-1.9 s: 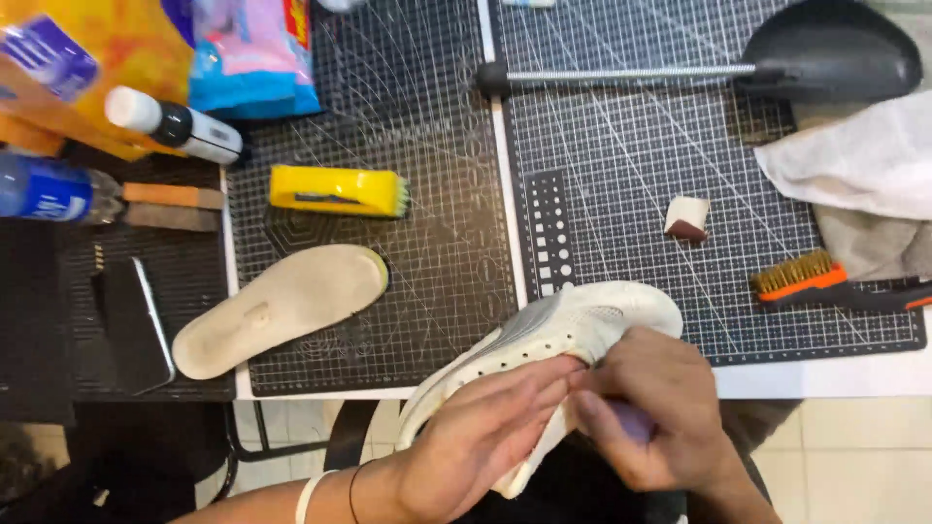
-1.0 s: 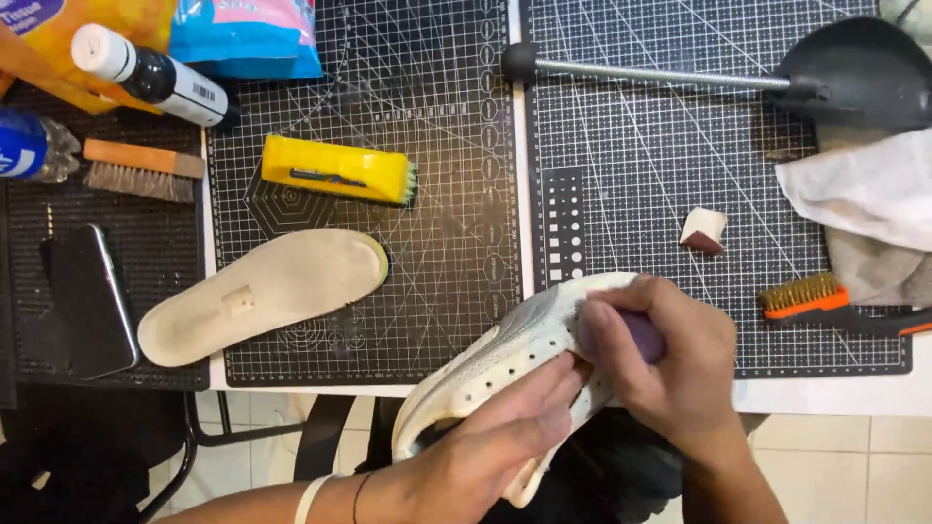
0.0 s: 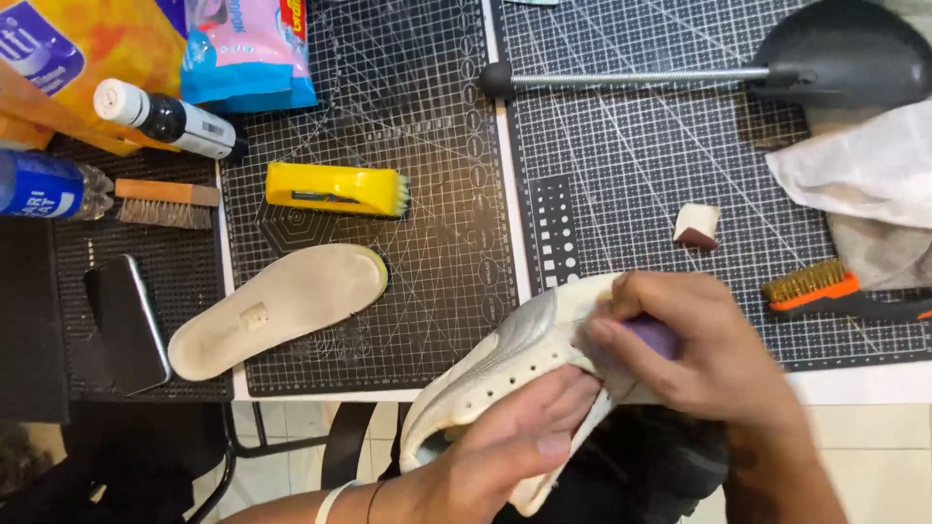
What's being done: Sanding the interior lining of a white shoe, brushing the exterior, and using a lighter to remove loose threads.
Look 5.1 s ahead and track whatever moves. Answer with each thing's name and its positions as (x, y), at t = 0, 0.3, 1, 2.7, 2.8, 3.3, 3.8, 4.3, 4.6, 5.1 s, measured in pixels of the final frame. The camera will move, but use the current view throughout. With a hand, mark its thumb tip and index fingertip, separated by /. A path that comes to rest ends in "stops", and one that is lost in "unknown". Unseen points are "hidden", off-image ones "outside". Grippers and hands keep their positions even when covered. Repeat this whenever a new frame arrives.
white sneaker: (524, 361) (531, 349) (552, 341) (612, 449) (566, 435) (566, 417) (591, 352) (576, 308) (566, 287) (541, 282)
purple block brush: (641, 338) (635, 310) (653, 397) outside outside (671, 355) (616, 292) (584, 310) (588, 294) (563, 343)
left hand: (556, 429)/(594, 358) (557, 421)/(572, 348) (520, 408)/(559, 352) (542, 497)/(596, 459) (509, 523)/(565, 507) (588, 437)/(535, 289) (534, 304)/(583, 207) (507, 279)/(573, 191) (485, 267)/(572, 187) (449, 268)/(571, 187)
right hand: (593, 328)/(621, 340) (593, 296)/(601, 305) (627, 354)/(638, 368) outside/(930, 513) outside/(917, 511) (693, 336)/(665, 315) (598, 291)/(596, 315) (594, 263)/(594, 288) (585, 261)/(587, 286) (568, 283)/(574, 306)

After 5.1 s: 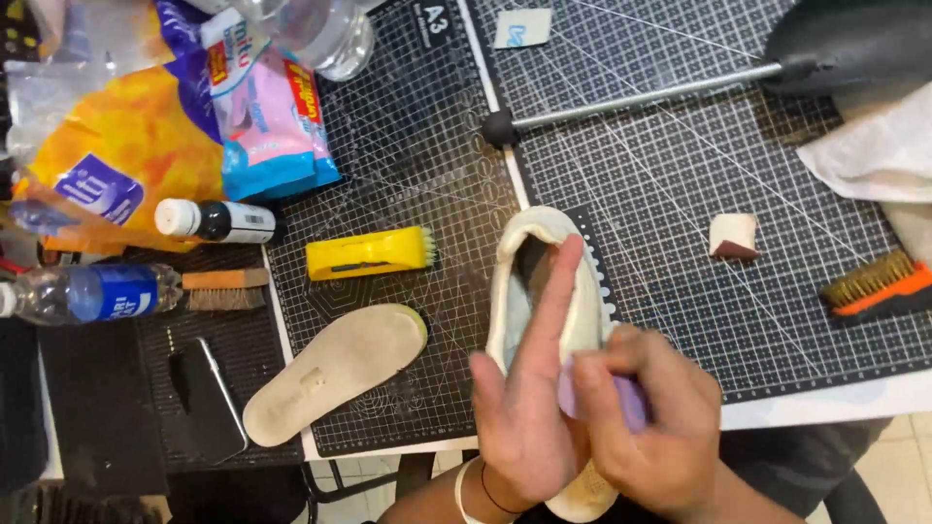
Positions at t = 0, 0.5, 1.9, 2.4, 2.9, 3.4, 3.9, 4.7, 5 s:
white sneaker: (568, 349) (570, 376) (547, 391) (568, 393) (593, 386) (600, 380) (612, 406) (621, 399) (598, 371)
purple block brush: (604, 396) (606, 325) (630, 422) (618, 357) (661, 426) (667, 424) (624, 347) (677, 440) (653, 490)
left hand: (474, 358)/(584, 241) (466, 373)/(573, 242) (452, 382)/(577, 251) (461, 366)/(590, 243) (472, 359)/(612, 247) (481, 352)/(617, 242) (507, 352)/(625, 247) (625, 364)/(665, 337) (602, 354)/(633, 286)
right hand: (599, 333)/(609, 355) (607, 345)/(615, 362) (605, 370)/(619, 383) (609, 330)/(611, 336) (609, 392)/(640, 408) (612, 406)/(636, 414) (620, 438)/(648, 446) (632, 416)/(641, 400) (609, 461)/(615, 459)

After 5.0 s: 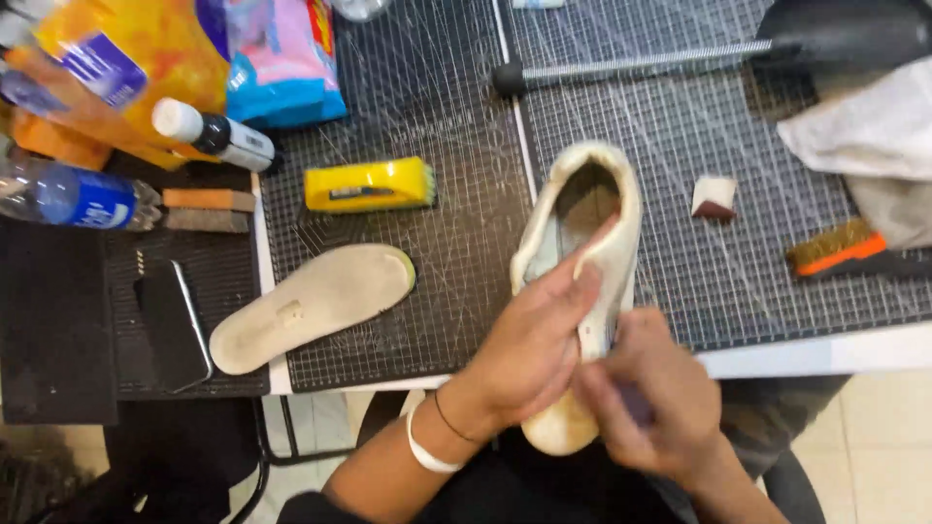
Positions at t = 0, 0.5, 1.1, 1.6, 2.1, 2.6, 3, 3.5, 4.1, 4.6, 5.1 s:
white sneaker: (585, 291) (582, 283) (590, 286) (589, 294) (595, 303) (602, 296) (598, 289) (607, 290) (615, 320) (615, 320) (707, 497)
purple block brush: (626, 396) (636, 318) (629, 375) (638, 305) (644, 269) (647, 285) (648, 266) (642, 329) (732, 306) (731, 266) (731, 266)
left hand: (593, 266)/(623, 220) (583, 264)/(619, 218) (591, 256)/(631, 222) (594, 254)/(637, 223) (606, 250)/(637, 205) (613, 253)/(639, 201) (600, 249)/(634, 198) (597, 243)/(648, 201) (595, 364)/(609, 260) (477, 422)/(479, 400) outside/(613, 507)
right hand: (589, 369)/(593, 371) (615, 290)/(621, 301) (602, 336)/(606, 353) (615, 275)/(622, 286) (670, 235)/(656, 243) (662, 231)/(649, 249) (660, 244)/(652, 274) (633, 308)/(635, 312) (776, 294)/(748, 301) (612, 412)/(698, 333) outside

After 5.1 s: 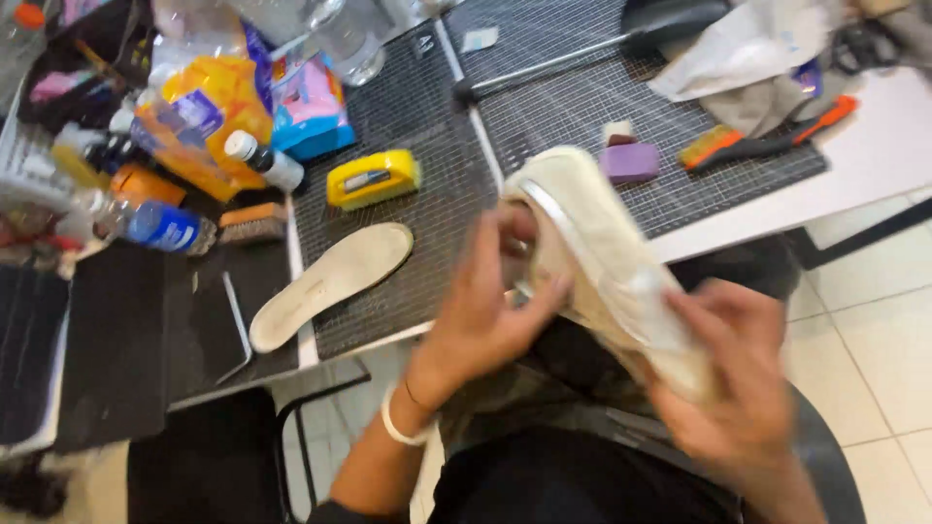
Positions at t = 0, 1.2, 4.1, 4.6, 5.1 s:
white sneaker: (609, 269) (776, 395) (478, 211) (491, 208) (460, 190)
left hand: (549, 280)/(529, 252) (613, 387)/(734, 398) unknown
right hand: (643, 361)/(668, 295) outside (597, 240)/(581, 219) (527, 270)/(521, 223) (455, 216)/(446, 188)

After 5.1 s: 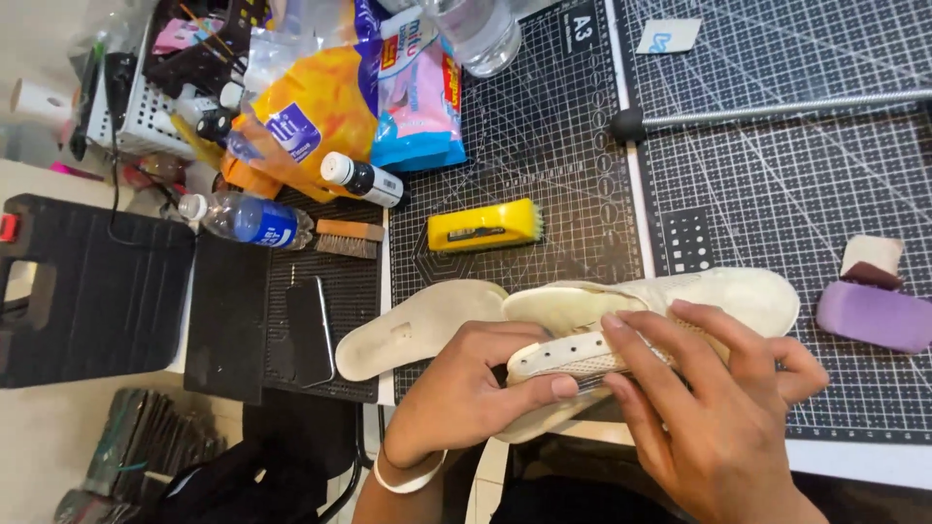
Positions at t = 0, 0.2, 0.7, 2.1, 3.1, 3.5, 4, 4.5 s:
white sneaker: (633, 335) (622, 326) (623, 341) (653, 409) (677, 438) (679, 443) (699, 467) (706, 492)
left hand: (583, 383)/(555, 393) (569, 368)/(540, 379) (581, 411)/(570, 403) (603, 493)/(686, 470) (662, 522)/(693, 494) outside/(693, 495) outside/(726, 522) outside
right hand: (615, 369)/(612, 325) (603, 355)/(603, 314) (583, 400)/(571, 374) outside (718, 513)/outside (759, 513)/outside (793, 512)/outside (788, 519)/outside

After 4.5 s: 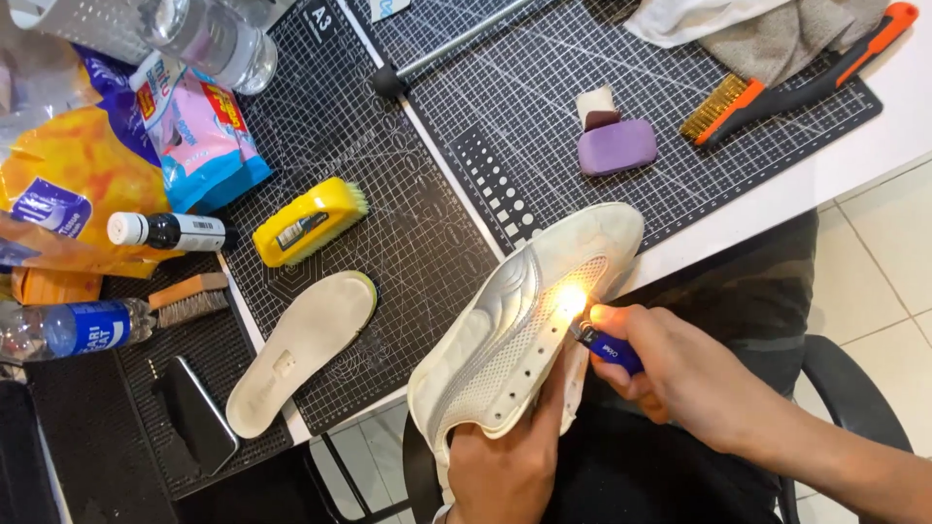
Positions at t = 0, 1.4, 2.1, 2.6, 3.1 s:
white sneaker: (521, 320) (532, 317) (533, 321) (495, 297) (496, 288)
blue lighter: (610, 349) (630, 336) (611, 354) (593, 398) (643, 414)
left hand: (561, 360)/(562, 330) (551, 392)/(568, 349) (552, 389)/(568, 348) (508, 408)/(530, 342) (506, 404)/(520, 326)
right hand: (595, 311)/(630, 378) (616, 301)/(649, 365) (596, 294)/(640, 387) (565, 387)/(570, 386) (586, 371)/(560, 327)

